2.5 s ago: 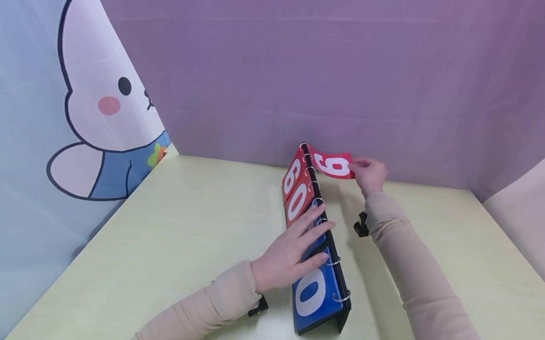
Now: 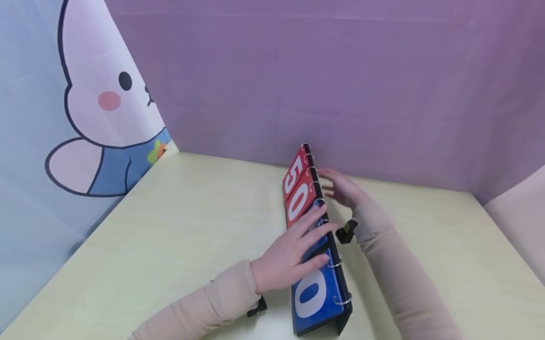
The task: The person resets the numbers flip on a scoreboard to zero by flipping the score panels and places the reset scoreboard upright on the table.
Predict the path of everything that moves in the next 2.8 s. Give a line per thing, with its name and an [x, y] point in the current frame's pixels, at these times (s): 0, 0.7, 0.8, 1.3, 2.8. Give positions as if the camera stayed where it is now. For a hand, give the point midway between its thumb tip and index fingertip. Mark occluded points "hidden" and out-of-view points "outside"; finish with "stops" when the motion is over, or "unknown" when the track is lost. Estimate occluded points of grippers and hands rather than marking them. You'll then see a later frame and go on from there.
right hand: [314, 171] [336, 185] stops

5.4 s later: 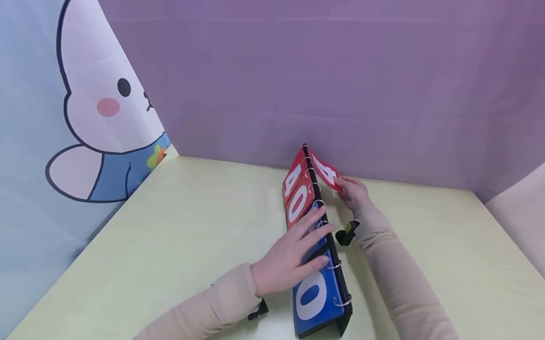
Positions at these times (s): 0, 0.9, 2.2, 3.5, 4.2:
right hand: [333, 177] [340, 175] [357, 132] [299, 158] [293, 170]

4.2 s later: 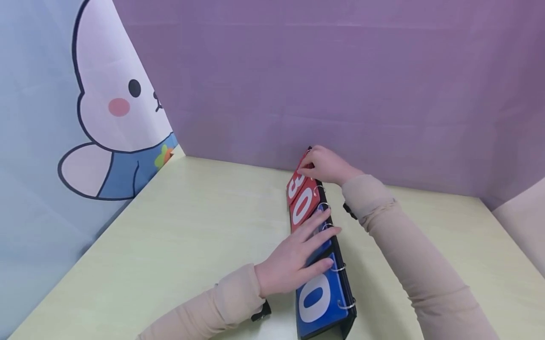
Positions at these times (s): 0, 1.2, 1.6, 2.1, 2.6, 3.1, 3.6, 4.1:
right hand: [298, 172] [332, 186] [339, 188] [342, 189] [346, 186] [355, 170] [363, 129] unknown

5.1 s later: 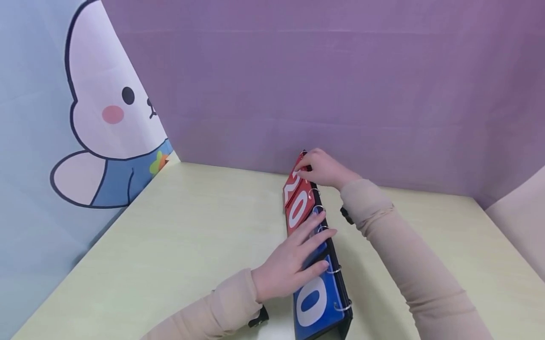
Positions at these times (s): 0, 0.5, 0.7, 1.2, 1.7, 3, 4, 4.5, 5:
right hand: [295, 173] [318, 172] [323, 184] [327, 189] [329, 189] [331, 193] [341, 184] [358, 151] [330, 127]

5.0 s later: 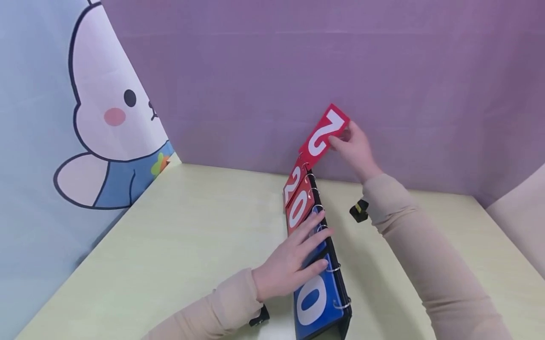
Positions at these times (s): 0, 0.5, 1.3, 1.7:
right hand: [330, 129] [299, 158] [294, 164] unknown

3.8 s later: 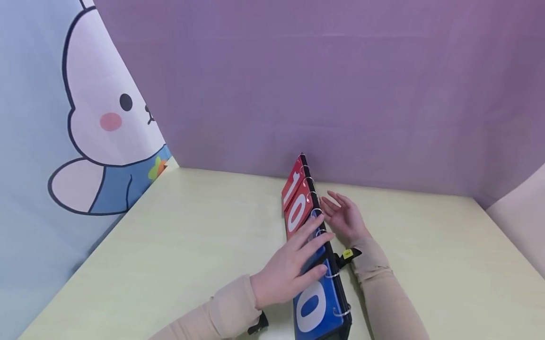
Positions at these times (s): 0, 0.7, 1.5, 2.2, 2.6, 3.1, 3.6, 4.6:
red and blue flip scoreboard: [314, 247] [314, 247] [313, 246] [314, 247] [312, 247] [311, 246] [311, 248] [313, 218]
right hand: [330, 191] [340, 181] [316, 136] [292, 175] [293, 172] [328, 192] [319, 218] [333, 192]

